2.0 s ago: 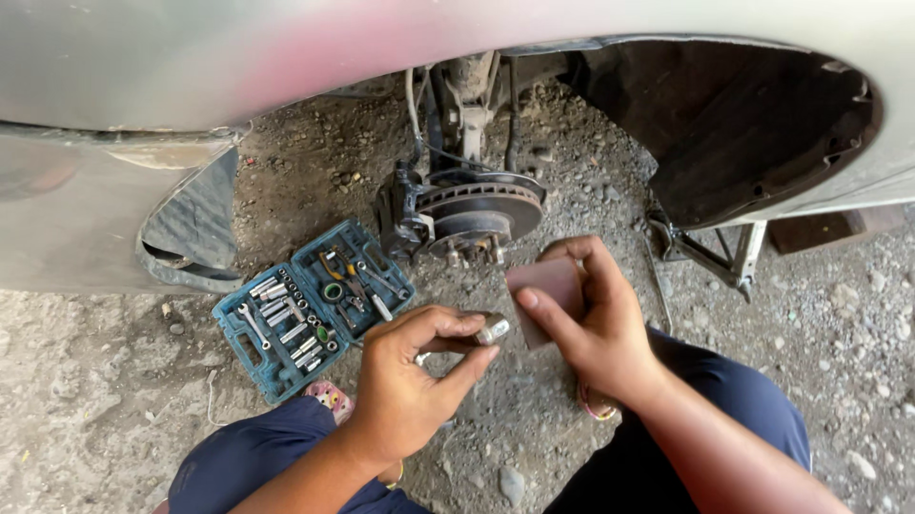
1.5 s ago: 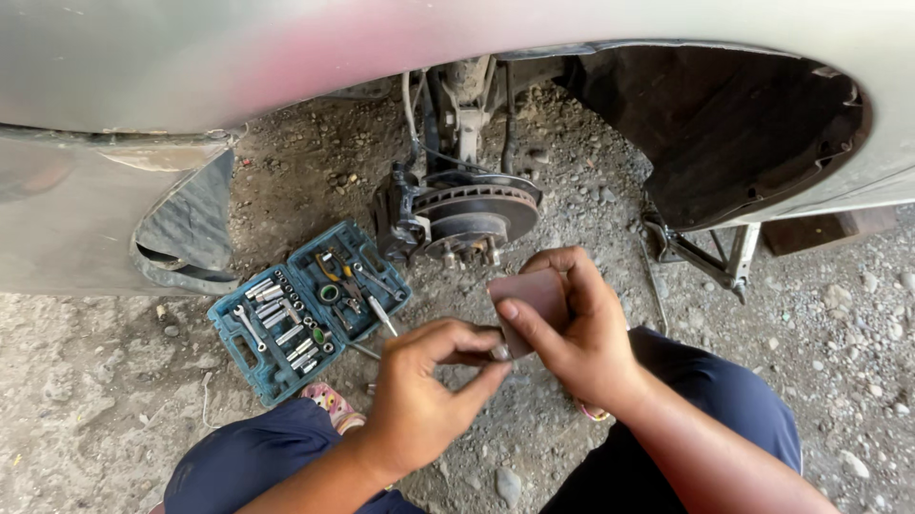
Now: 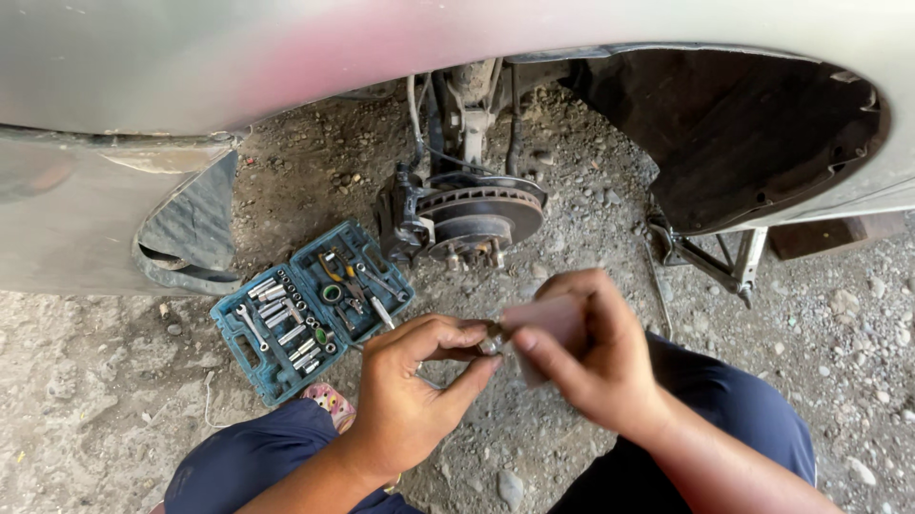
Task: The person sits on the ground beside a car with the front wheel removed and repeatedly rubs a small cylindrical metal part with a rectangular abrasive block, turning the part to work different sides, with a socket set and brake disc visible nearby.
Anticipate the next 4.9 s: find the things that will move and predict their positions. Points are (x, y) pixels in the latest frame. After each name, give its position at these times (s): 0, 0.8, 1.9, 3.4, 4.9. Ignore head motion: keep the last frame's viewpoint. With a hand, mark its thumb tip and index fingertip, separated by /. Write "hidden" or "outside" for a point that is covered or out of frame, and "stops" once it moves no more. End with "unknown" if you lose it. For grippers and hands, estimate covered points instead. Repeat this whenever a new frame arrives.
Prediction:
reddish-brown sandpaper piece: (545, 330) (543, 333) (527, 332) (556, 304) (521, 342)
right hand: (523, 334)/(542, 293) (522, 338)/(542, 295) (509, 341)/(532, 298) (530, 314)/(556, 280) (501, 352)/(517, 320)

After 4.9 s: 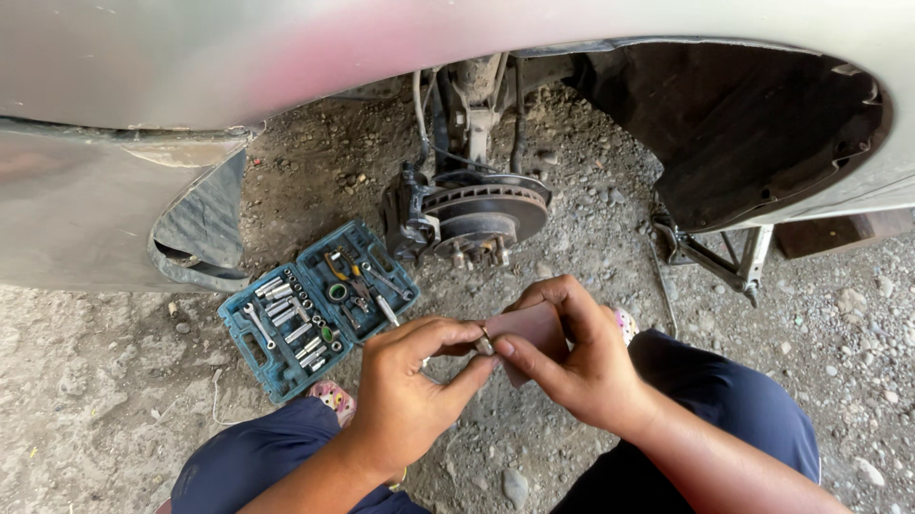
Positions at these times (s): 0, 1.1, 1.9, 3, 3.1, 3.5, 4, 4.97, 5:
small cylindrical metal pin: (483, 346) (492, 344) (493, 350) (497, 332) (497, 335) (493, 339) (491, 340) (495, 333) (498, 336)
reddish-brown sandpaper piece: (526, 334) (528, 327) (534, 329) (545, 301) (550, 300) (533, 324) (528, 324) (543, 315) (550, 308)
right hand: (506, 344)/(523, 313) (509, 336)/(517, 310) (508, 344)/(523, 316) (521, 305)/(534, 281) (524, 309)/(532, 281) (516, 333)/(523, 302) (510, 331)/(519, 304) (522, 322)/(544, 299) (527, 316)/(549, 295)

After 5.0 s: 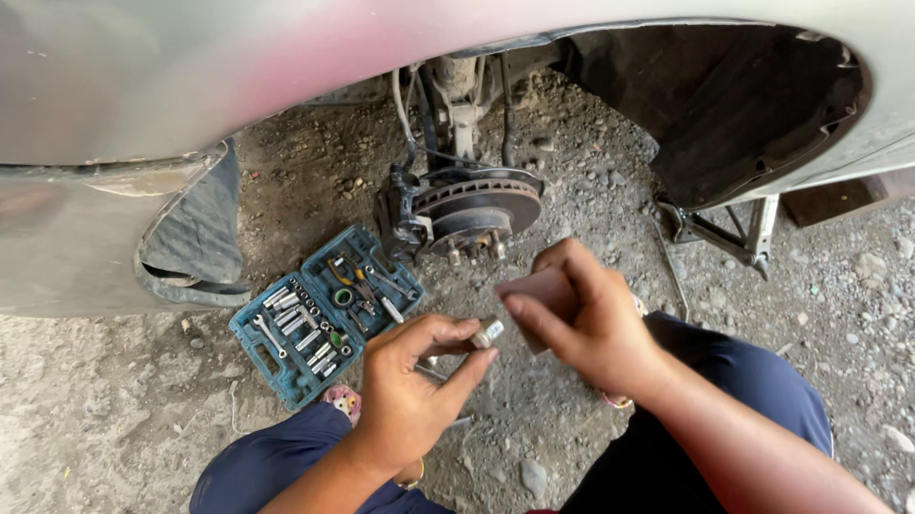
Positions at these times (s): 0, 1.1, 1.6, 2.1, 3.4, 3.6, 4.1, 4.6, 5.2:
reddish-brown sandpaper piece: (538, 301) (520, 325) (524, 324) (523, 329) (529, 322) (526, 326) (521, 324) (521, 323) (525, 317)
left hand: (488, 353)/(473, 333) (480, 352)/(476, 314) (475, 345)/(479, 328) (480, 357)/(480, 341) (478, 355)/(474, 340) (478, 355)/(479, 341) (474, 353)/(475, 339) (472, 353)/(475, 339) (474, 347)/(479, 329)
right hand: (515, 311)/(537, 289) (506, 330)/(515, 300) (509, 334)/(528, 302) (509, 339)/(528, 305) (511, 332)/(531, 300) (509, 335)/(528, 299) (501, 341)/(519, 307) (504, 336)/(523, 304) (505, 327)/(523, 300)

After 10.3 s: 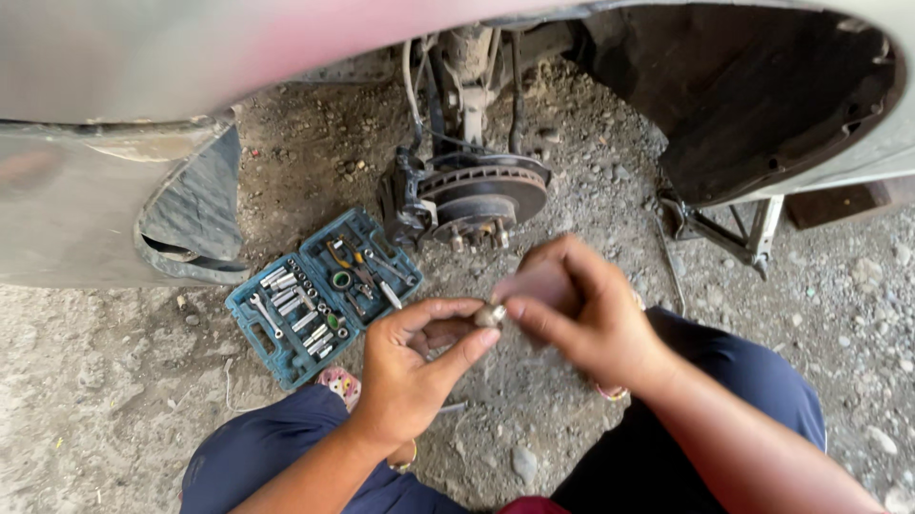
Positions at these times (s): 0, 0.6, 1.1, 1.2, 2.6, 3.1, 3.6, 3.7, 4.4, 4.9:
small cylindrical metal pin: (488, 316) (481, 310) (481, 311) (480, 311) (479, 311) (483, 311) (467, 314) (470, 315) (468, 301) (468, 307)
reddish-brown sandpaper piece: (538, 293) (555, 256) (530, 284) (523, 283) (560, 253) (519, 276) (498, 297) (495, 300) (518, 291) (515, 296)
left hand: (490, 343)/(485, 313) (481, 333)/(474, 298) (481, 333)/(469, 302) (479, 333)/(469, 303) (479, 332)/(469, 305) (480, 334)/(475, 302) (472, 335)/(469, 307) (472, 334)/(472, 303) (467, 323)/(468, 290) (464, 329)/(467, 296)
right hand: (510, 309)/(525, 273) (553, 270)/(556, 251) (518, 289)/(513, 262) (518, 308)/(514, 267) (565, 249)/(548, 240) (542, 282)/(520, 271) (497, 334)/(487, 308) (499, 327)/(493, 309) (519, 334)/(505, 304) (512, 338)/(503, 309)

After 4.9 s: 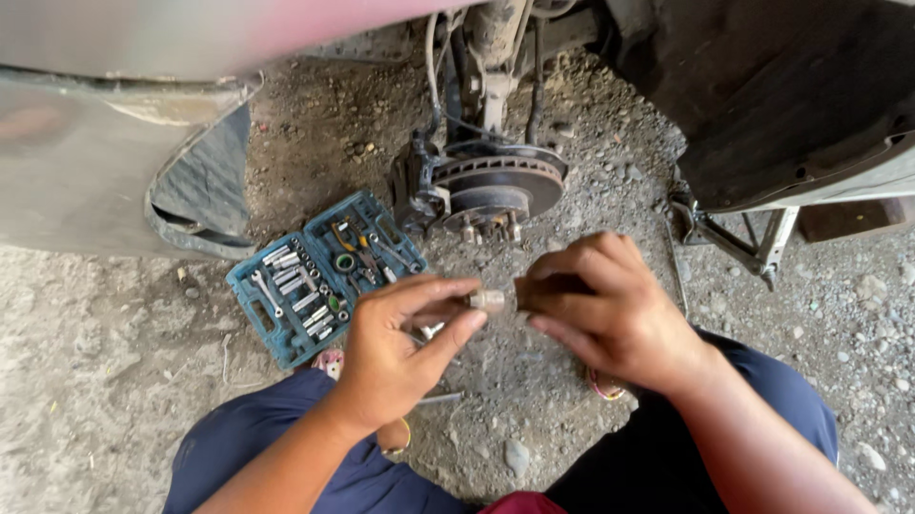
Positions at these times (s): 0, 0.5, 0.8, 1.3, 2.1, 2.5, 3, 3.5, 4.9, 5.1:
small cylindrical metal pin: (486, 300) (481, 306) (482, 309) (485, 311) (485, 305) (488, 308) (487, 318) (491, 322) (492, 305) (486, 299)
reddish-brown sandpaper piece: (536, 291) (546, 272) (532, 312) (539, 301) (543, 298) (540, 307) (525, 331) (536, 317) (557, 285) (536, 292)
left hand: (481, 322)/(486, 289) (470, 329)/(473, 290) (481, 334)/(485, 294) (477, 335)/(482, 300) (475, 327)/(480, 292) (479, 330)/(484, 295) (482, 341)/(490, 304) (485, 345)/(492, 308) (484, 331)/(484, 294) (481, 326)/(478, 292)
right hand: (530, 334)/(523, 304) (552, 307)/(535, 279) (522, 351)/(512, 306) (532, 344)/(522, 312) (526, 324)/(521, 291) (512, 337)/(514, 305) (504, 353)/(506, 323) (506, 344)/(510, 314) (541, 312)/(536, 282) (513, 330)/(511, 300)

